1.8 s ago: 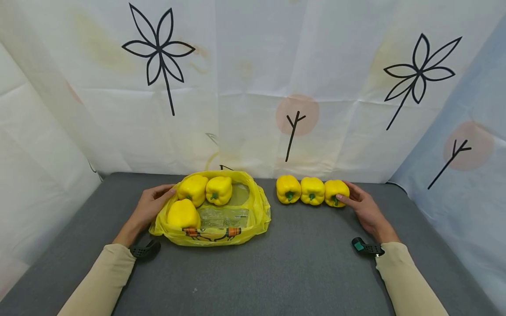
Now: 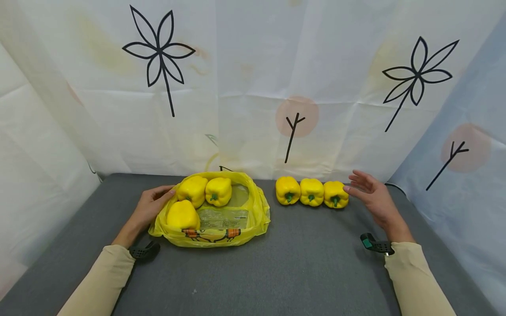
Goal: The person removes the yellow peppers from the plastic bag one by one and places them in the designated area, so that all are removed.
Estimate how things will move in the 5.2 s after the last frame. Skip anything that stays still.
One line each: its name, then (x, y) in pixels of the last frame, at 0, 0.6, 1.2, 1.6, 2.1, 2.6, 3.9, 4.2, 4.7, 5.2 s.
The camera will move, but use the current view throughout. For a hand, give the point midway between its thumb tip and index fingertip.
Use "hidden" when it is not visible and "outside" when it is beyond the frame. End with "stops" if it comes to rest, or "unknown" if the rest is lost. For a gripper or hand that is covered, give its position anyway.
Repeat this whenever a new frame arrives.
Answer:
right hand: (350, 179) (341, 175) (314, 173) (294, 173) (274, 173) (256, 173) (225, 181) (222, 181) stops

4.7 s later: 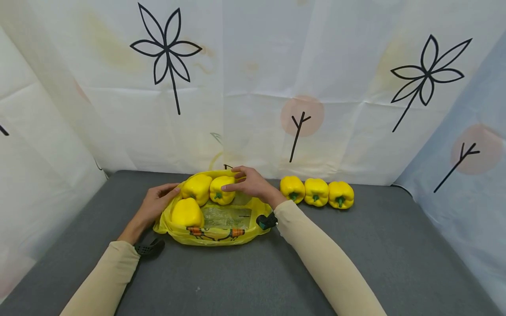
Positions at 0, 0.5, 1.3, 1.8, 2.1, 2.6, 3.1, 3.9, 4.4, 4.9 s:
yellow bell pepper: (222, 190) (222, 190) (222, 190) (222, 190) (222, 190) (223, 190) (223, 191) (222, 190) (224, 187) (234, 189)
right hand: (225, 179) (224, 177) (223, 178) (221, 180) (221, 182) (221, 183) (217, 188) (220, 186) (223, 184) (232, 187)

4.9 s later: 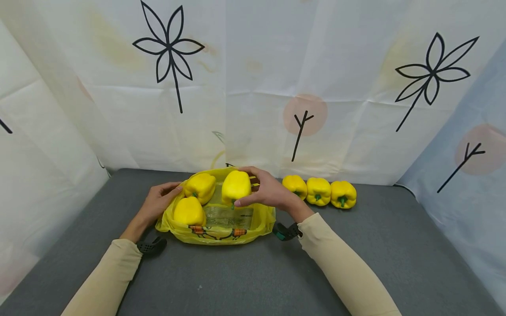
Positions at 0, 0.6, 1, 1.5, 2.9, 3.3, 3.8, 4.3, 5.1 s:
yellow bell pepper: (236, 188) (252, 192) (267, 195) (281, 203) (293, 218) stops
right hand: (234, 186) (251, 190) (264, 194) (279, 200) (291, 214) (293, 213) (295, 214) (295, 213) (300, 210)

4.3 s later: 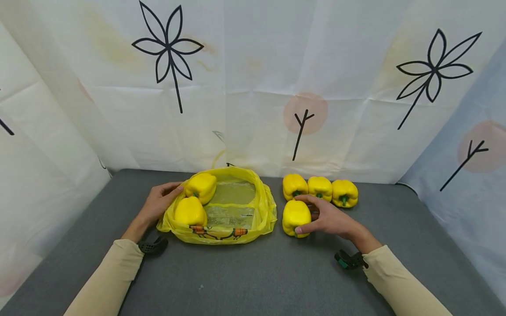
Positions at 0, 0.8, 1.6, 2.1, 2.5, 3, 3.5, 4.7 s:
right hand: (296, 213) (301, 209) (302, 194) (297, 187) (288, 182) (276, 179) (260, 175) (228, 173)

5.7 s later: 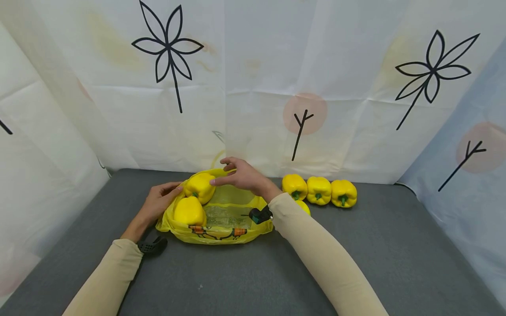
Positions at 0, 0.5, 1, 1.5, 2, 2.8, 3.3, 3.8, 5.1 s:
right hand: (214, 172) (210, 175) (208, 176) (205, 176) (202, 181) (200, 183) (205, 180) (205, 179) (208, 176)

